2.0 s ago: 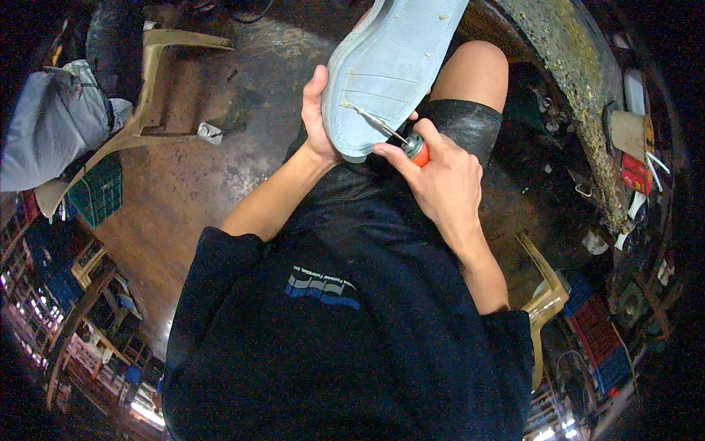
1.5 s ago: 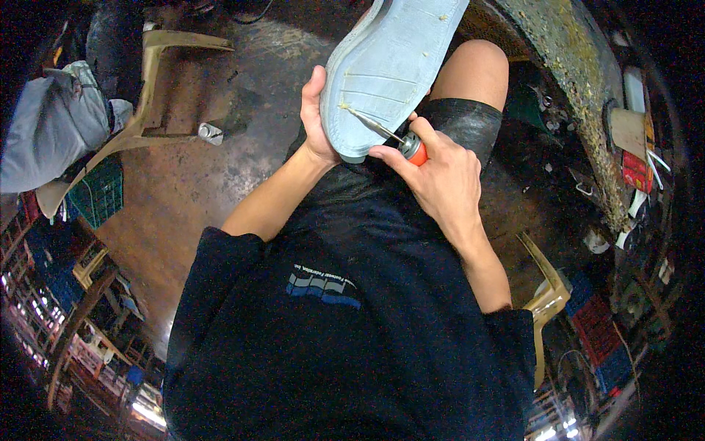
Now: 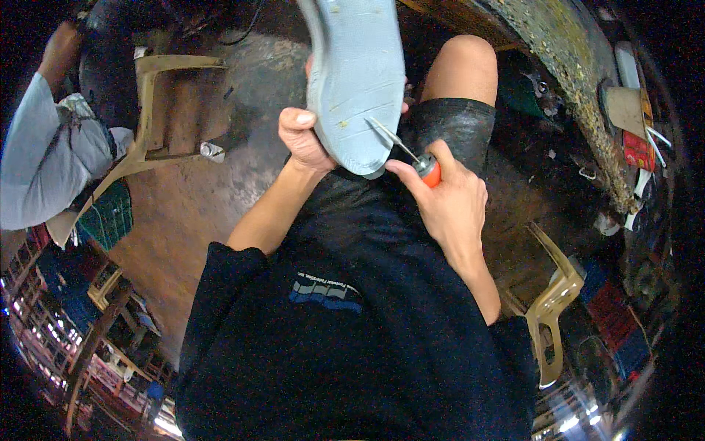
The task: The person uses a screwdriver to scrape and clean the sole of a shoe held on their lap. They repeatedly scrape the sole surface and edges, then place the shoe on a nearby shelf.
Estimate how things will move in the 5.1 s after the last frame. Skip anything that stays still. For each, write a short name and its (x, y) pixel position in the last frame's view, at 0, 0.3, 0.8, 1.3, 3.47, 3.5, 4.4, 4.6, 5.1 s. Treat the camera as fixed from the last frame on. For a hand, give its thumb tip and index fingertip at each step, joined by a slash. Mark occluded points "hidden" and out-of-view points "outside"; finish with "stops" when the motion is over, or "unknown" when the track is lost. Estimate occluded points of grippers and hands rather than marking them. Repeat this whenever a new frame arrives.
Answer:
light grey shoe sole with dark rim: (355, 66) (349, 59) (340, 61) (340, 64) (347, 65) (347, 64) (350, 67) stops
orange-handled screwdriver: (426, 168) (431, 166) (427, 166) (422, 164) (431, 155) (433, 154) (420, 153) (424, 151) (408, 164)
left hand: (305, 115)/(368, 49) (304, 111)/(368, 49) (290, 86)/(363, 45) (297, 91)/(365, 44) (300, 92)/(378, 55) (301, 93)/(380, 57) (310, 96)/(385, 59) (313, 100)/(386, 61) (308, 88)/(384, 56)
right hand: (387, 165)/(430, 163) (399, 158)/(434, 167) (392, 157)/(431, 163) (386, 161)/(425, 164) (397, 147)/(430, 152) (397, 147)/(431, 152) (381, 151)/(420, 150) (386, 149)/(427, 153) (371, 169)/(419, 160)

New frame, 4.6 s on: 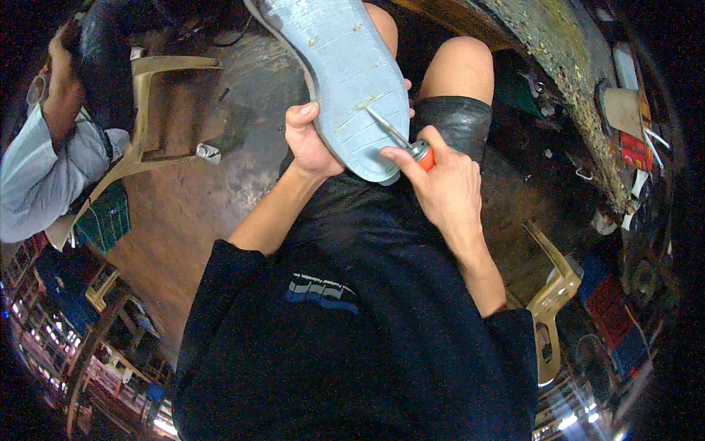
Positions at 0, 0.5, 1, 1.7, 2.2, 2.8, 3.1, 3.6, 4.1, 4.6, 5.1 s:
light grey shoe sole with dark rim: (348, 71) (349, 68) (348, 71) (345, 69) (349, 69) (347, 69) (341, 71) (325, 87) (336, 87) (338, 87) (378, 65)
orange-handled screwdriver: (421, 153) (405, 166) (410, 156) (406, 163) (410, 155) (398, 159) (437, 140) (434, 149) (412, 152) (437, 154) (450, 97)
left hand: (308, 103)/(382, 62) (303, 91)/(380, 58) (295, 83)/(383, 61) (292, 80)/(378, 60) (296, 81)/(377, 61) (296, 85)/(382, 65) (304, 90)/(375, 61) (252, 82)/(348, 48) (267, 84)/(369, 61) (271, 79)/(366, 57) (348, 74)/(371, 49)
right hand: (383, 152)/(424, 155) (367, 171)/(415, 162) (371, 156)/(416, 151) (368, 164)/(416, 160) (368, 157)/(417, 151) (360, 160)/(411, 154) (394, 134)/(440, 141) (393, 143)/(435, 147) (370, 152)/(414, 147) (394, 152)/(429, 154) (399, 98)/(421, 102)

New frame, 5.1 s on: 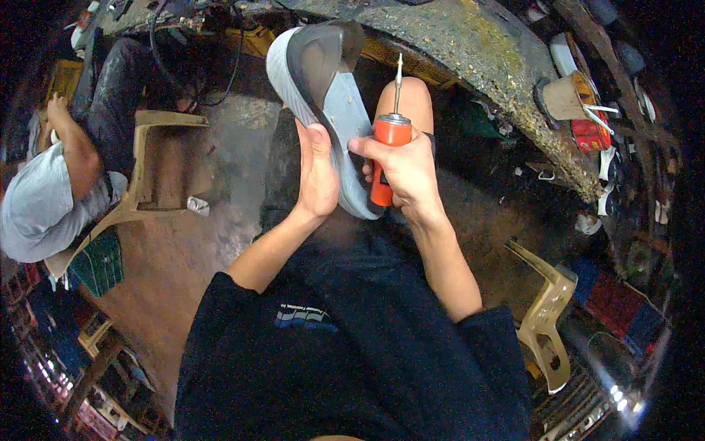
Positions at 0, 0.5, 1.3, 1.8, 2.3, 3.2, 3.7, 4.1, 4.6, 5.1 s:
light grey shoe sole with dark rim: (333, 116) (303, 130) stops
orange-handled screwdriver: (392, 132) (535, 168) (373, 180) (362, 202) (360, 202) (369, 182) (365, 175) (349, 172) (346, 174) (344, 146)
left hand: (307, 126)/(328, 103) (248, 120)/(310, 102) (228, 129)/(287, 98) (229, 133)/(291, 101) (229, 135)/(293, 100) (229, 140)/(286, 102) (236, 135)/(285, 103) (239, 133)/(292, 102) (240, 134)/(298, 102) (235, 133)/(276, 99)
right hand: (350, 141)/(369, 141) (510, 144)/(524, 154) (343, 178)/(375, 171) (335, 203)/(367, 192) (333, 203)/(365, 189) (342, 178)/(375, 174) (335, 173)/(370, 166) (320, 172)/(355, 161) (317, 175)/(351, 161) (313, 146)/(348, 137)

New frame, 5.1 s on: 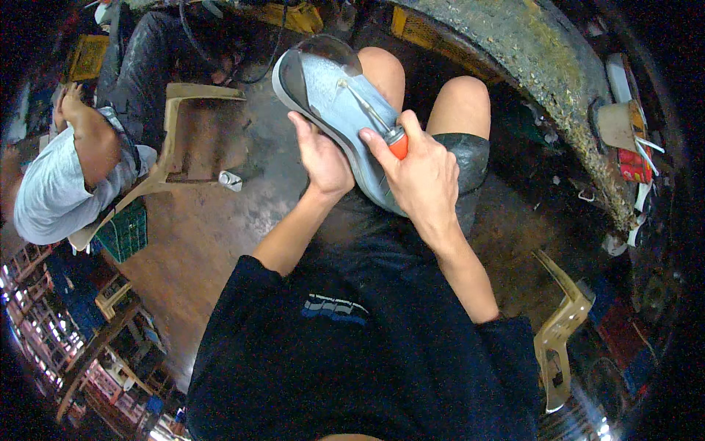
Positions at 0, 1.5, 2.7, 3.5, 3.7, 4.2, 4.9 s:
light grey shoe sole with dark rim: (347, 119) (335, 113) (337, 114) (329, 114) (329, 116) (340, 117) (340, 119)
orange-handled screwdriver: (395, 140) (354, 136) (359, 125) (351, 125) (361, 126) (344, 139) (375, 139)
left hand: (277, 115)/(323, 80) (252, 99)/(285, 62) (254, 94)/(290, 61) (246, 101)/(284, 64) (247, 99)/(284, 65) (250, 95)/(287, 61) (257, 89)/(285, 62)
right hand: (363, 137)/(400, 131) (321, 143)/(357, 126) (322, 123)/(365, 114) (319, 127)/(355, 111) (331, 128)/(366, 108) (314, 141)/(353, 125) (349, 134)/(383, 129)

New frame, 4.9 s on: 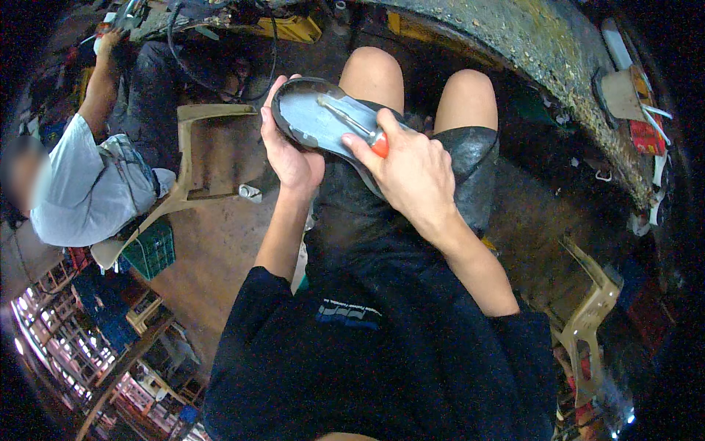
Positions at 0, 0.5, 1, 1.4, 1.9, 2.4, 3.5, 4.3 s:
light grey shoe sole with dark rim: (342, 126) (356, 129) (361, 131) (367, 140) (369, 146) (366, 137) hidden hidden
orange-handled screwdriver: (377, 141) (396, 161) (446, 193) (459, 205) (475, 184) hidden (474, 177) (469, 179)
left hand: (257, 107)/(282, 77) (323, 116)/(313, 84) (394, 172)/(413, 150) (395, 168)/(417, 148) (394, 158)/(391, 141) (534, 198)/(569, 173) outside unknown
right hand: (349, 140)/(385, 130) (365, 162)/(397, 148) (416, 205)/(444, 184) (455, 243)/(454, 190) (452, 208)/(469, 168) (442, 204)/(459, 159) (448, 189)/(468, 171) (446, 187)/(468, 168)

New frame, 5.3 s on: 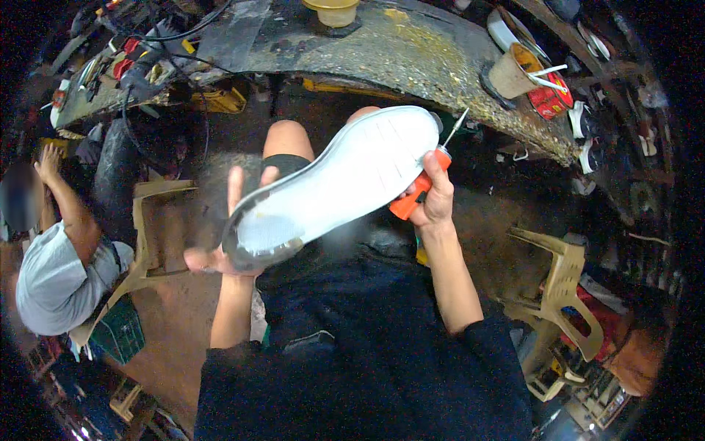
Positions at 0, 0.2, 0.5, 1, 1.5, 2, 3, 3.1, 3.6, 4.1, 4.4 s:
light grey shoe sole with dark rim: (331, 185) (338, 205) (295, 216) (264, 242) (265, 240) (268, 239) (271, 225) (272, 218) (277, 213) (279, 197) (285, 189)
orange-handled screwdriver: (434, 165) (427, 162) (404, 167) (369, 185) (371, 183) (368, 198) (367, 196) (364, 190) (363, 195) (361, 200) (364, 184)
left hand: (216, 256)/(250, 172) (259, 178)/(330, 181) (267, 186)/(316, 184) (247, 185)/(287, 209) (244, 188)/(287, 208) (244, 188)/(291, 204) (236, 186)/(284, 196) (238, 177)/(285, 188) (241, 176)/(286, 183) (241, 169)/(283, 171) (253, 164)/(291, 170)
right hand: (425, 154)/(415, 143) (412, 155)/(405, 144) (370, 178)/(393, 166) (342, 197)/(376, 181) (342, 195)/(372, 175) (343, 214)/(372, 187) (336, 210)/(371, 190) (334, 203)/(371, 187) (335, 210)/(370, 191) (331, 216)/(365, 193) (333, 196)/(367, 180)

